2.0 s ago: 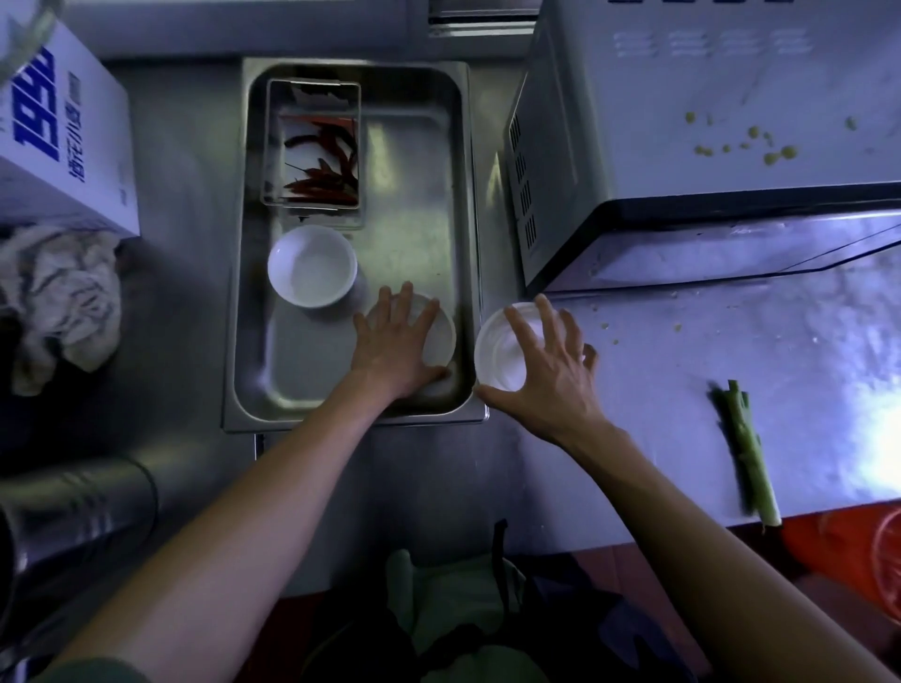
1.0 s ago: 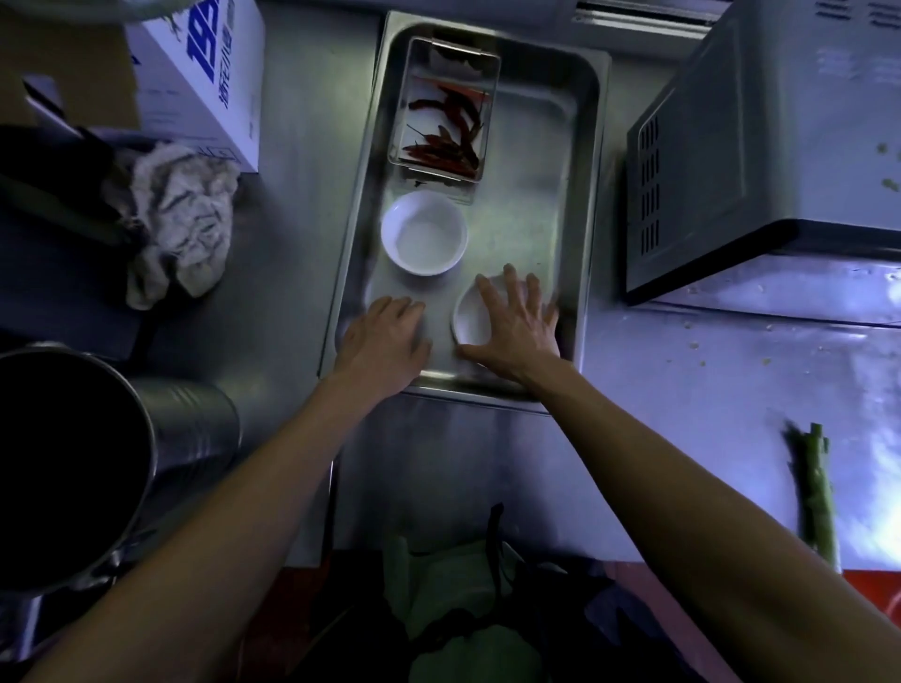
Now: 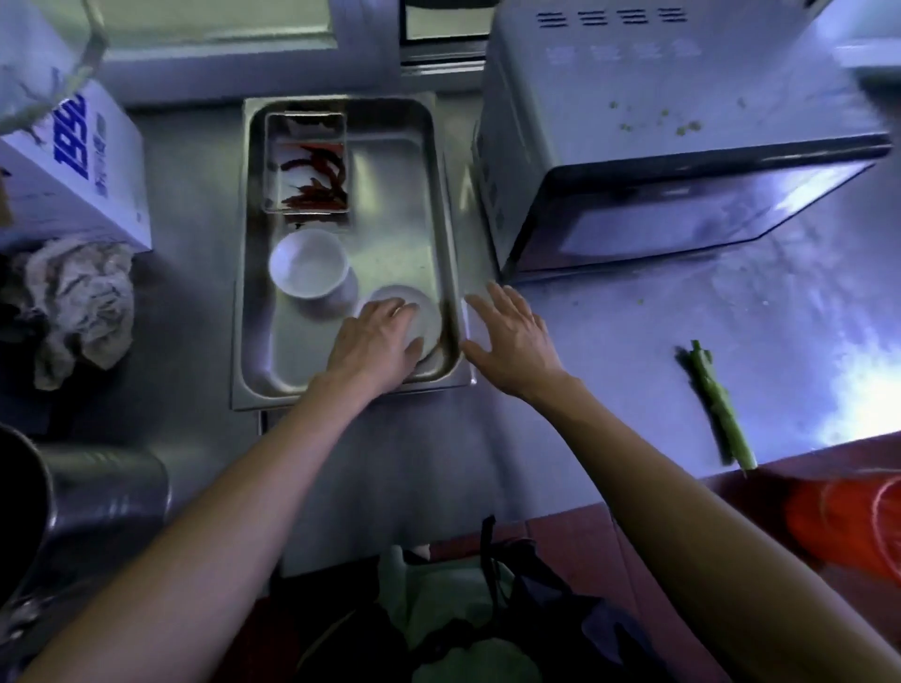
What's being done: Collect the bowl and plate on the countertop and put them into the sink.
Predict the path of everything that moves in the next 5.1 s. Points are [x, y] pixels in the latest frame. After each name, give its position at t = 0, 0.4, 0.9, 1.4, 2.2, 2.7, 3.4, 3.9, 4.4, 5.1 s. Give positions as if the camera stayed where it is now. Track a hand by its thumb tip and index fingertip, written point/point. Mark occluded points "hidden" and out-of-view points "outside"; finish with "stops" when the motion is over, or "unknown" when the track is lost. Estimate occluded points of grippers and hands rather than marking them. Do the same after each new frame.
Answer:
small white plate: hidden [808, 166] [808, 166] [808, 166] [808, 166] [808, 166] [803, 161] [798, 172] [838, 226] [814, 356]
left hand: [419, 340]/[412, 309] [597, 400]/[591, 361] [835, 494]/[827, 456] outside [864, 316]/[848, 296] [848, 244]/[823, 231] [819, 207]/[794, 196] [817, 206]/[790, 195] [833, 253]/[803, 239] [775, 405]/[749, 391]
right hand: [465, 340]/[472, 291] [666, 426]/[679, 377] outside outside outside [868, 242]/[862, 212] [798, 188]/[798, 142] [791, 194]/[785, 148] [830, 254]/[822, 198] [815, 402]/[787, 330]

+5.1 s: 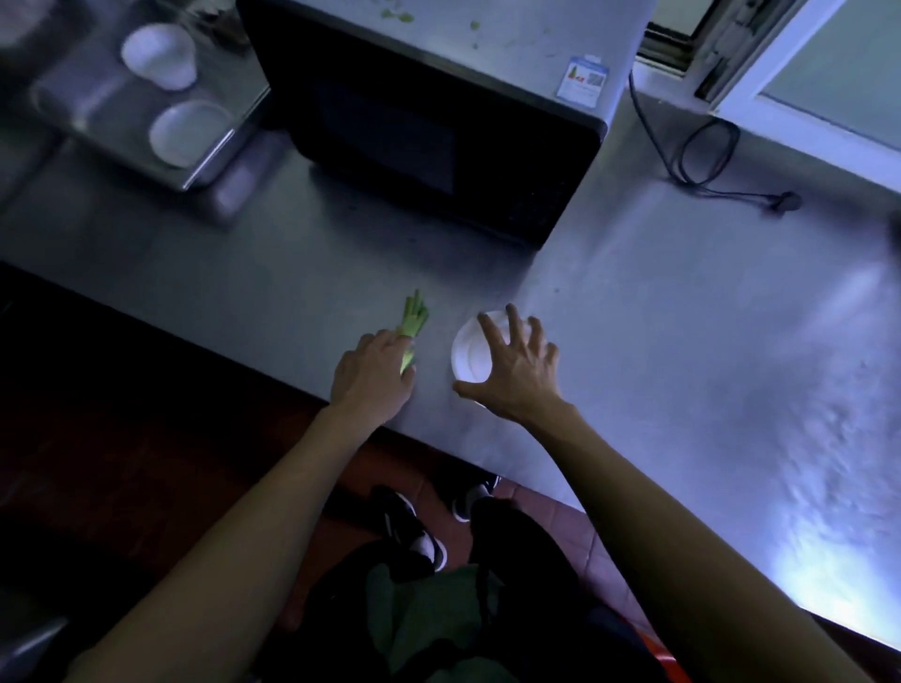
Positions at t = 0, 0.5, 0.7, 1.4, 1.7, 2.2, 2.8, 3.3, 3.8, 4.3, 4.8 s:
small white plate: [496, 356] [478, 360] [480, 355] [434, 339] [342, 338] [157, 292] [115, 171] [157, 122] [162, 105] [190, 129] [189, 133]
green onion stalk: [408, 338] [404, 346] [404, 345] [350, 342] [244, 344] [64, 325] [30, 187] [71, 114] [99, 63] [122, 72] [176, 97]
left hand: [410, 363]/[409, 345] [402, 375]/[396, 340] [401, 373]/[394, 338] [347, 373]/[336, 340] [233, 383]/[219, 345] [43, 367]/[21, 326] outside [44, 131]/[39, 94] [59, 73]/[68, 44] [74, 80]/[90, 49] [134, 99]/[148, 82]
right hand: [453, 389]/[485, 316] [443, 398]/[465, 323] [449, 396]/[466, 321] [408, 385]/[413, 307] [316, 389]/[315, 305] [122, 349]/[118, 258] [79, 214]/[92, 131] [120, 153]/[144, 85] [116, 129]/[155, 74] [143, 140]/[190, 99] [150, 118]/[172, 64]

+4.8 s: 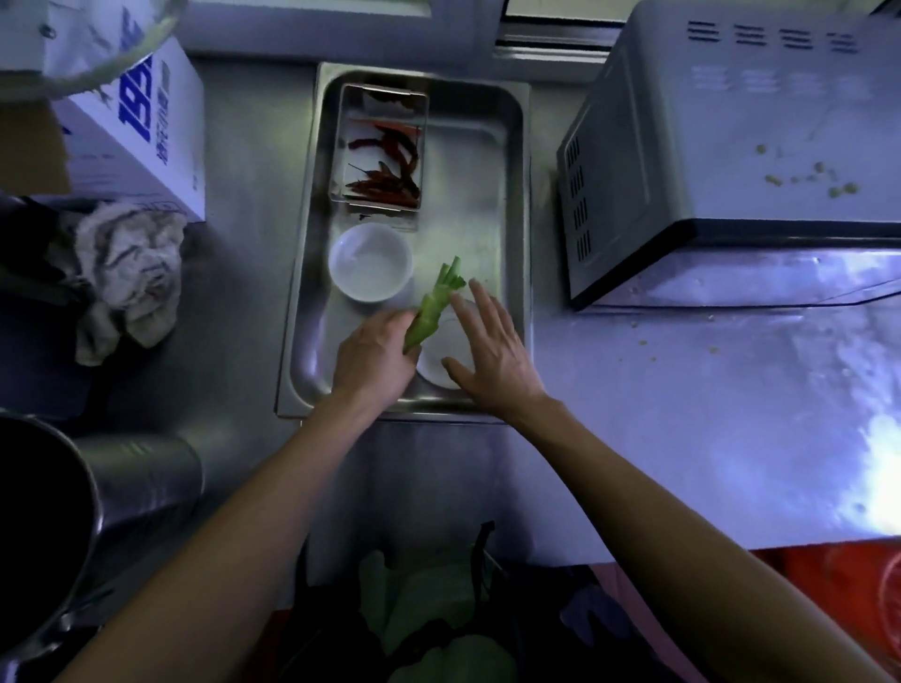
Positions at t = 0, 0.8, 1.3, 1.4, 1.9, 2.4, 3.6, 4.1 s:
green onion stalk: [428, 313] [457, 325] [448, 334] [450, 336] [451, 350] stops
left hand: [416, 346]/[418, 318] [443, 353]/[443, 338] [433, 368]/[432, 342] [436, 370]/[433, 343] [582, 443]/[581, 400] [874, 609]/[882, 556] outside outside
right hand: [448, 360]/[456, 292] [476, 367]/[468, 315] [481, 382]/[472, 330] [490, 383]/[483, 330] [650, 491]/[661, 436] outside outside outside

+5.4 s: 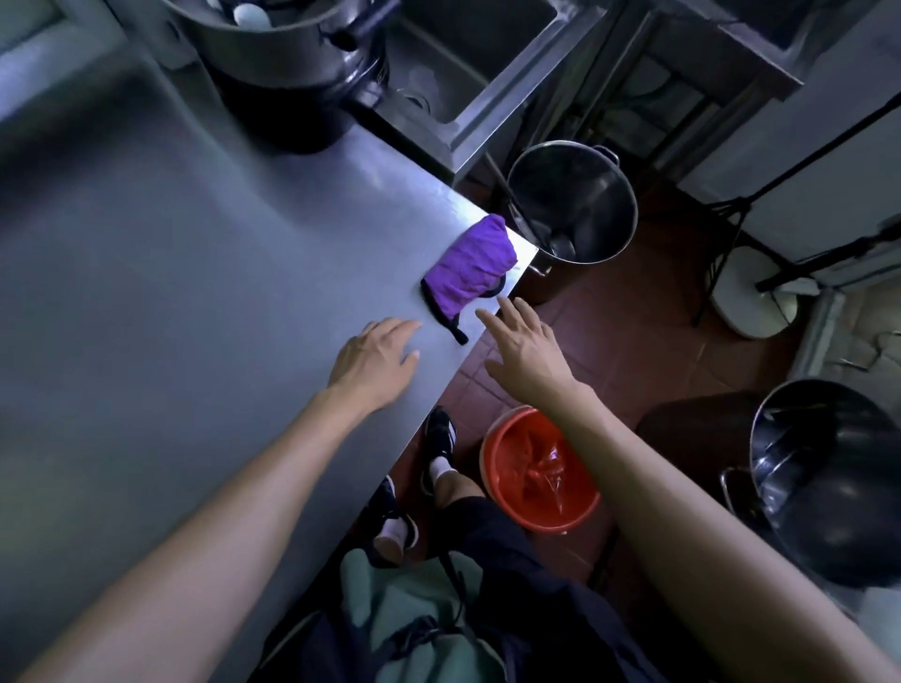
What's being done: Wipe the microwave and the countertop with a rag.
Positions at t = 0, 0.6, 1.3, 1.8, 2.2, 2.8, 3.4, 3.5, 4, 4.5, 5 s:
purple rag: [469, 268] [474, 256] [415, 335] [254, 582] outside outside outside outside outside outside outside
left hand: [414, 349]/[415, 320] [463, 286]/[450, 253] [399, 356]/[391, 325] [247, 627]/[211, 586] outside outside unknown
right hand: [491, 363]/[485, 310] [481, 285]/[470, 233] [431, 349]/[416, 314] [298, 579]/[247, 536] outside outside outside outside outside outside unknown

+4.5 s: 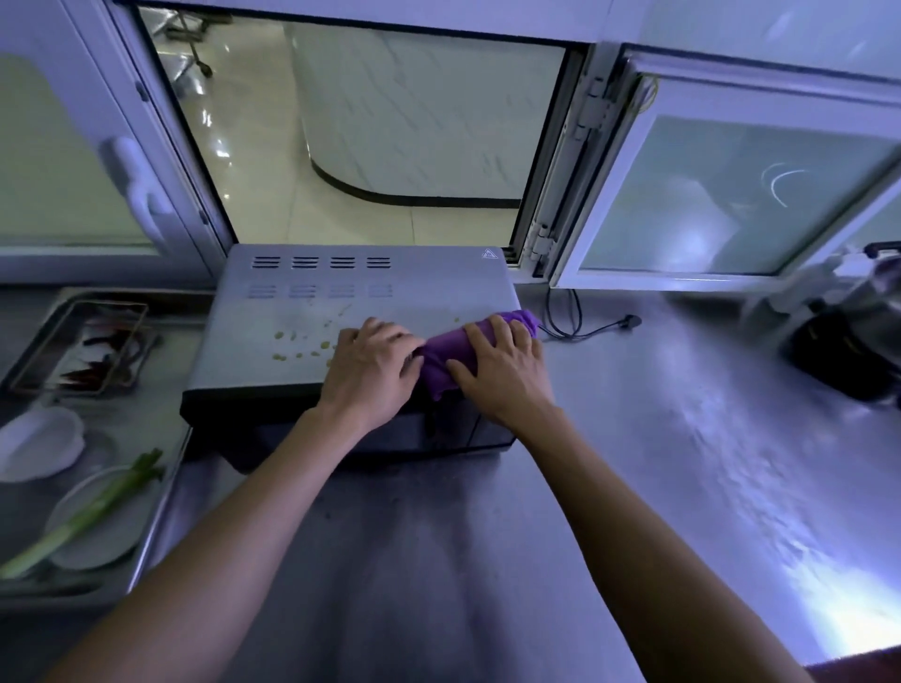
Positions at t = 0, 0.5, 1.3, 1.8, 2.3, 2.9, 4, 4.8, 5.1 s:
purple rag: [473, 349] [402, 353] [272, 327] [277, 279] [281, 255] [338, 324] [459, 253] [430, 339] [414, 315]
left hand: [419, 356]/[418, 342] [304, 379]/[304, 356] [174, 355]/[192, 351] [181, 313]/[205, 306] [198, 297]/[216, 289] [250, 333]/[265, 317] [390, 276]/[392, 273] [328, 336]/[335, 329] [307, 330]/[316, 323]
right hand: [452, 360]/[472, 323] [377, 369]/[396, 327] [239, 334]/[277, 297] [246, 285]/[280, 255] [256, 257]/[279, 230] [316, 336]/[338, 299] [442, 258]/[455, 237] [411, 354]/[427, 317] [394, 325]/[412, 296]

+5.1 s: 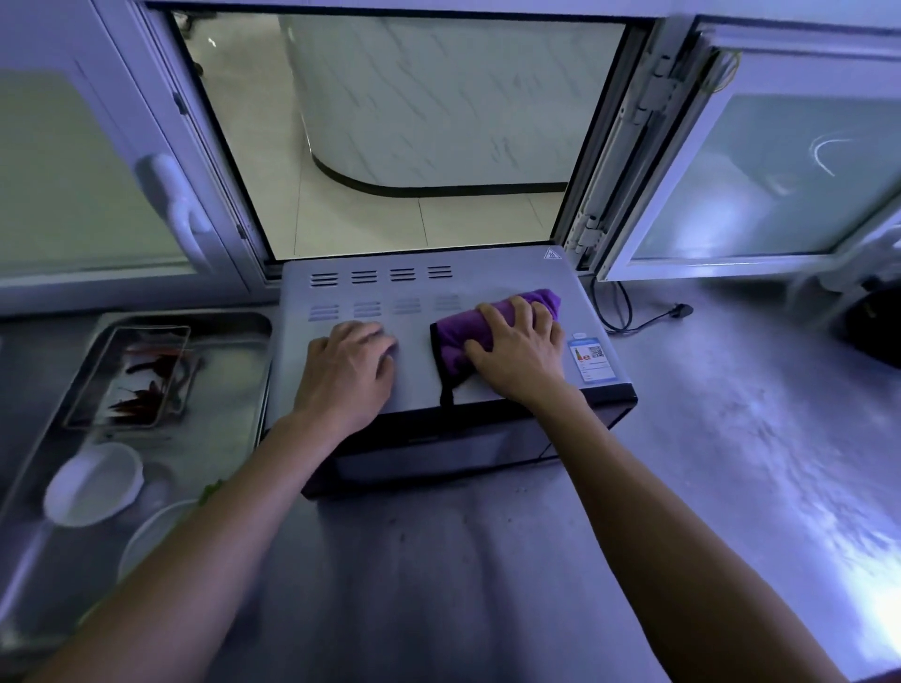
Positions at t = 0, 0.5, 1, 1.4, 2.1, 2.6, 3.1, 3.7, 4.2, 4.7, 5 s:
purple rag: [490, 328] [456, 263] [339, 280] [312, 343] [529, 388] [609, 398] [528, 415] [332, 469] [443, 456] [599, 427] [576, 444]
left hand: [385, 354]/[389, 344] [365, 315]/[374, 306] [251, 353]/[260, 344] [228, 394]/[239, 371] [410, 415]/[423, 397] [482, 421]/[502, 400] [395, 425]/[419, 405] [265, 430]/[297, 416] [403, 432]/[425, 414] [565, 422]/[579, 401] [539, 423]/[558, 401]
right hand: [471, 341]/[483, 307] [437, 272]/[450, 245] [311, 292]/[331, 262] [287, 364]/[302, 323] [509, 404]/[527, 368] [586, 400]/[631, 379] [503, 416]/[549, 410] [292, 466]/[359, 460] [420, 447]/[467, 449] [592, 432]/[619, 437] [569, 446]/[592, 450]

